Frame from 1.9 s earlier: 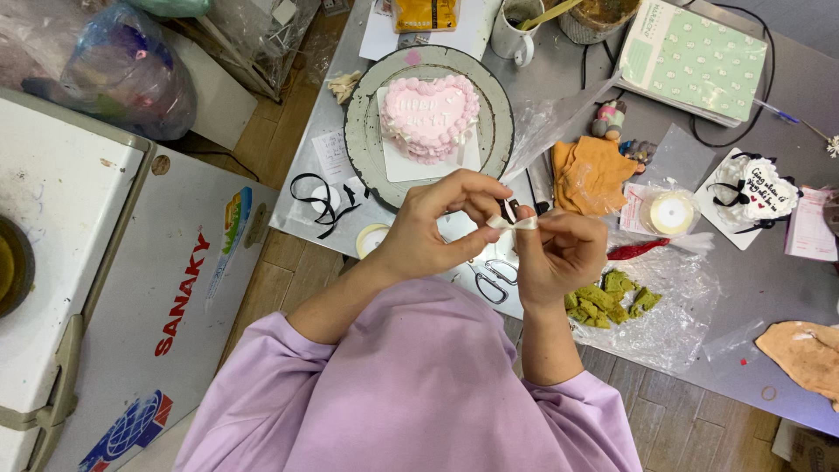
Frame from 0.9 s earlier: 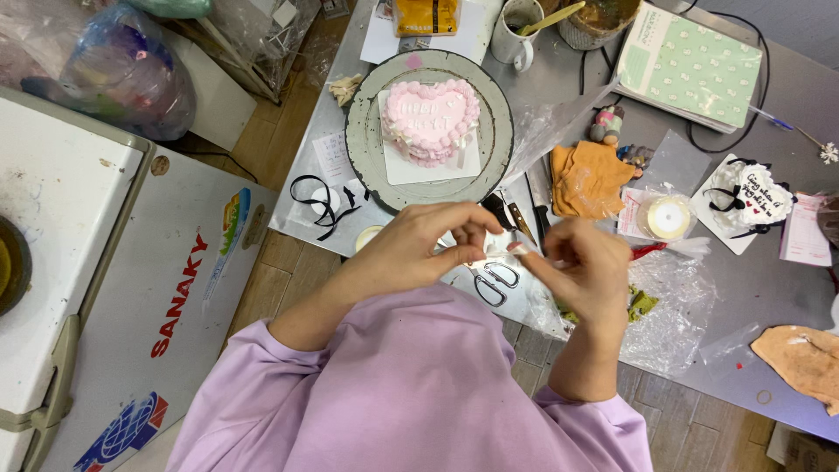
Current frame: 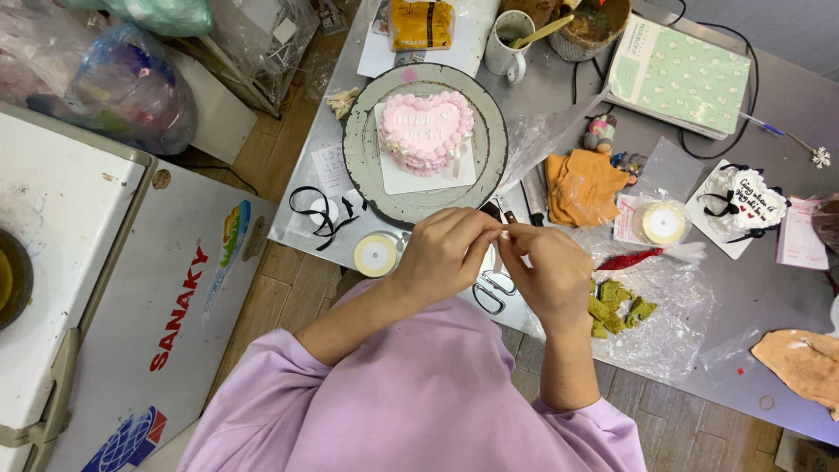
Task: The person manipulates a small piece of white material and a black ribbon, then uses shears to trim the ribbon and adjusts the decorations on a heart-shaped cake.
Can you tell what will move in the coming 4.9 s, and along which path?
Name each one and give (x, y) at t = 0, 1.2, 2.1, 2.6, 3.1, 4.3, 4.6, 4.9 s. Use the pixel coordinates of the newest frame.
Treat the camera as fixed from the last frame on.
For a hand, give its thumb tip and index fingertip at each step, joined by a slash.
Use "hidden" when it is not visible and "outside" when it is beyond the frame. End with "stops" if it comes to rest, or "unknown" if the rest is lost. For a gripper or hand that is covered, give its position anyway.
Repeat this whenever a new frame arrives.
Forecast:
white satin ribbon: (503, 235) (521, 245) (518, 257) (570, 256) (517, 247) (520, 248) (519, 242) (504, 227)
left hand: (493, 232)/(492, 229) (418, 256)/(437, 215) (506, 271)/(492, 267) (505, 250)/(498, 257) (485, 240)/(498, 235) (489, 252)/(502, 229) (488, 252)/(502, 228) (473, 239)/(498, 219)
right hand: (501, 236)/(520, 247) (597, 219)/(605, 220) (576, 270)/(531, 249) (658, 259)/(624, 262) (551, 256)/(548, 254) (536, 256)/(538, 251) (536, 247)/(529, 248) (512, 233)/(502, 230)

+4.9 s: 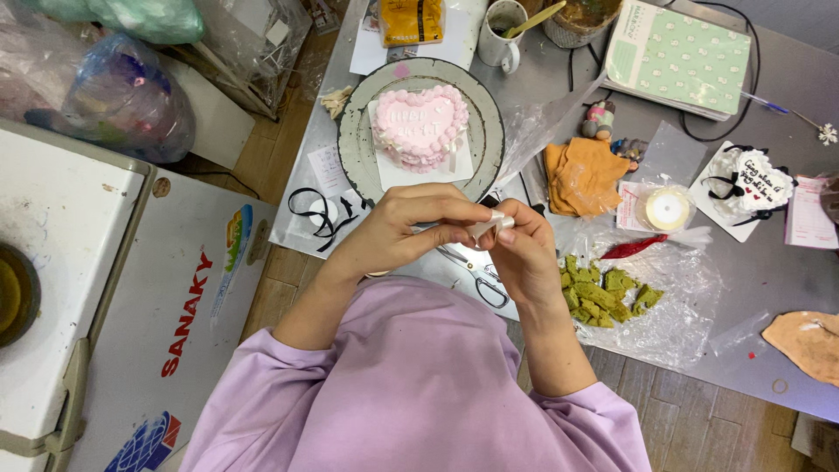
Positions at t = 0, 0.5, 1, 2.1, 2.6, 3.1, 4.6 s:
white satin ribbon: (496, 224) (497, 234) (491, 237) (480, 234) (486, 225) (484, 236) (501, 219)
left hand: (464, 237)/(488, 216) (476, 255)/(504, 230) (455, 260)/(501, 228) (453, 259)/(492, 220) (478, 237)/(463, 202) (475, 229)/(461, 204) (488, 230)/(481, 173)
right hand: (505, 230)/(495, 226) (505, 223)/(494, 220) (508, 222)/(499, 220) (482, 231)/(479, 222) (493, 222)/(490, 215) (485, 238)/(499, 227) (546, 214)/(550, 204)

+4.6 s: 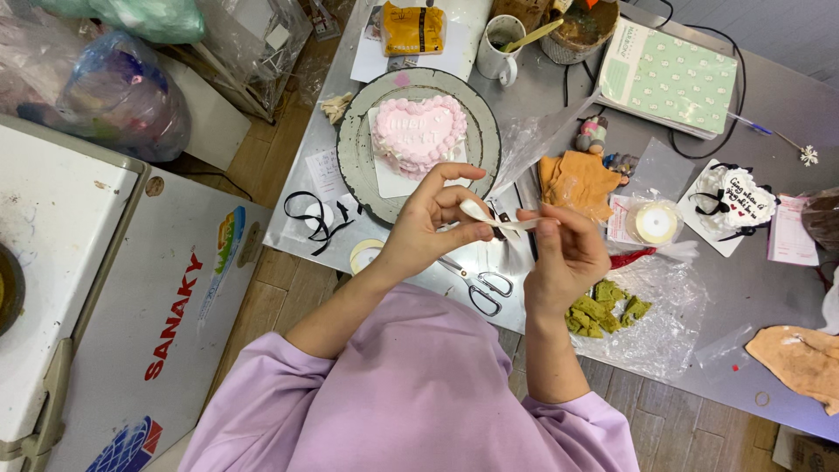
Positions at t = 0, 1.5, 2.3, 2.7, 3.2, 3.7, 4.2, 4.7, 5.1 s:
left hand: (488, 233)/(481, 177) (475, 217)/(464, 180) (482, 229)/(467, 187) (481, 229)/(473, 186) (475, 214)/(491, 195) (482, 222)/(494, 209) (472, 208)/(483, 197) (480, 219)/(486, 205) (479, 217)/(483, 208)
right hand: (545, 218)/(548, 208) (487, 228)/(492, 216) (498, 233)/(502, 222) (504, 225)/(513, 218) (502, 236)/(511, 224) (503, 235)/(514, 227) (492, 248)/(497, 234) (509, 235)/(500, 220) (501, 232)/(497, 218)

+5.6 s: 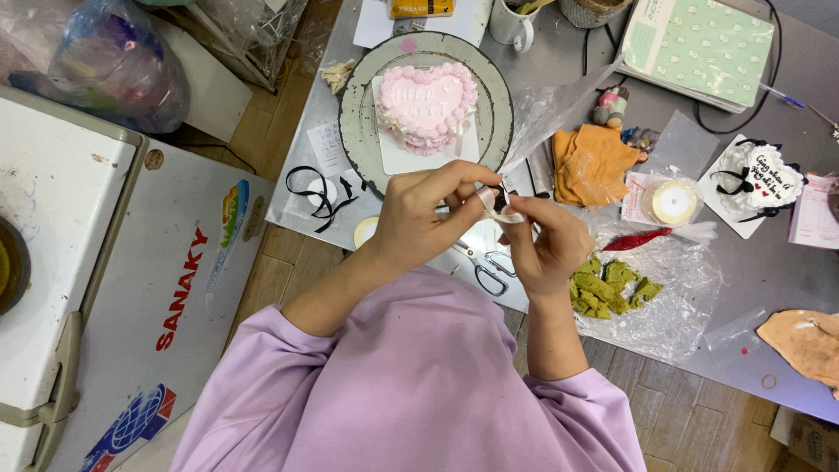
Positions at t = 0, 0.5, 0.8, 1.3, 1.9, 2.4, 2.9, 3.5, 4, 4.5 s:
white satin ribbon: (499, 214) (507, 214) (510, 213) (504, 217) (498, 217) (503, 217) (516, 221) (508, 231) (507, 230) (510, 225)
left hand: (485, 194)/(492, 178) (483, 206)/(489, 189) (488, 199)/(487, 184) (491, 208)/(488, 194) (480, 207)/(476, 202) (483, 206)/(460, 213) (495, 238)/(483, 185) (467, 245)/(458, 203) (493, 218)/(497, 205) (479, 212)/(476, 204)
right hand: (512, 207)/(519, 199) (523, 206)/(537, 209) (537, 204)/(560, 204) (521, 203)/(530, 196) (505, 198)/(517, 195) (526, 201)/(535, 253) (539, 194)/(569, 203) (522, 215)/(559, 238) (507, 215)/(537, 238) (530, 218)/(563, 227)

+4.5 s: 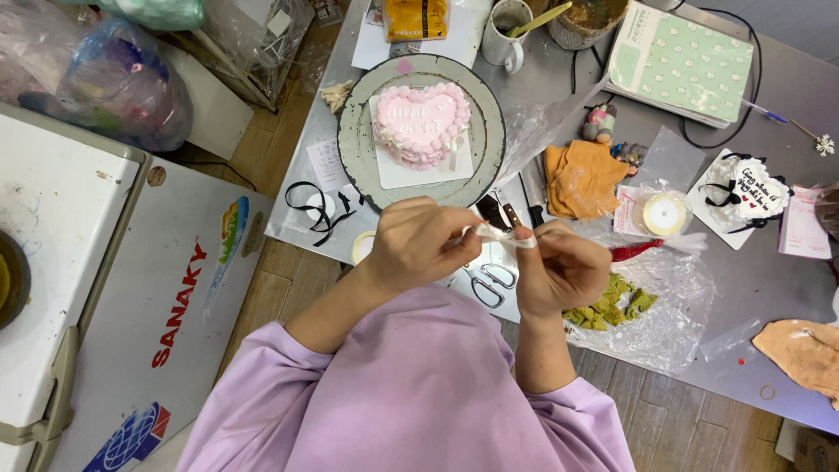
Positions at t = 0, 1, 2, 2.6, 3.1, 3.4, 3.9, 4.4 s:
white satin ribbon: (506, 237) (500, 235) (510, 243) (511, 241) (509, 236) (504, 226) (475, 209) (485, 223)
left hand: (476, 225)/(473, 217) (477, 222)/(467, 208) (492, 246)/(503, 226) (493, 230)/(492, 215) (493, 226)/(470, 225) (486, 218)/(460, 231) (468, 196)/(455, 165) (482, 220)/(501, 183)
right hand: (526, 231)/(558, 239) (518, 229)/(545, 260) (526, 233)/(549, 237) (526, 228)/(584, 245) (528, 231)/(573, 262) (523, 220)/(550, 249) (508, 252)/(522, 209) (487, 234)/(495, 220)

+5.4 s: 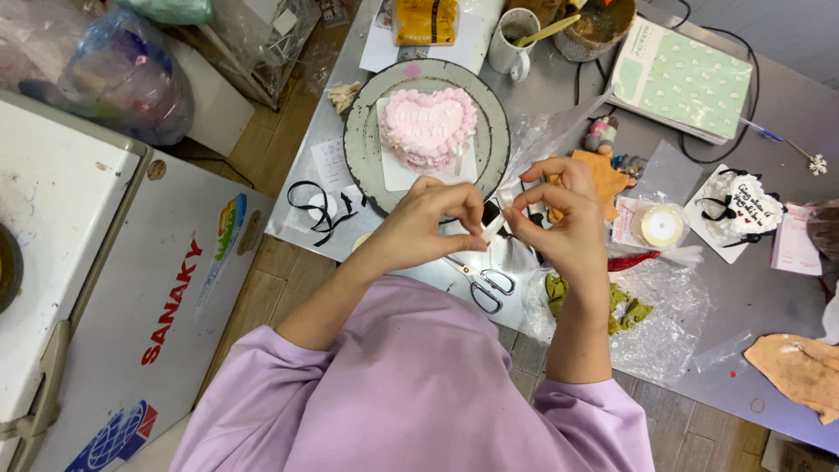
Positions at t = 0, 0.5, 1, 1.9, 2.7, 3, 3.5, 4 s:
white satin ribbon: (499, 218) (482, 178) (465, 175) (450, 175) (489, 244) (483, 247) (488, 233) (495, 230)
black-handled metal shears: (476, 279) (472, 275) (473, 277) (473, 279) (534, 218) (535, 219) (545, 213) (556, 216)
left hand: (486, 248)/(472, 224) (472, 216)/(482, 196) (462, 216)/(474, 183) (446, 232)/(458, 180) (449, 290)/(491, 258) (453, 291)/(484, 260) (480, 238)/(474, 219) (485, 242)/(471, 212)
right hand: (509, 216)/(519, 207) (483, 306)/(481, 284) (479, 309)/(486, 268) (487, 301)/(489, 274) (504, 255)/(527, 214) (493, 250)/(517, 219) (500, 241)/(526, 208) (505, 242)/(535, 213)

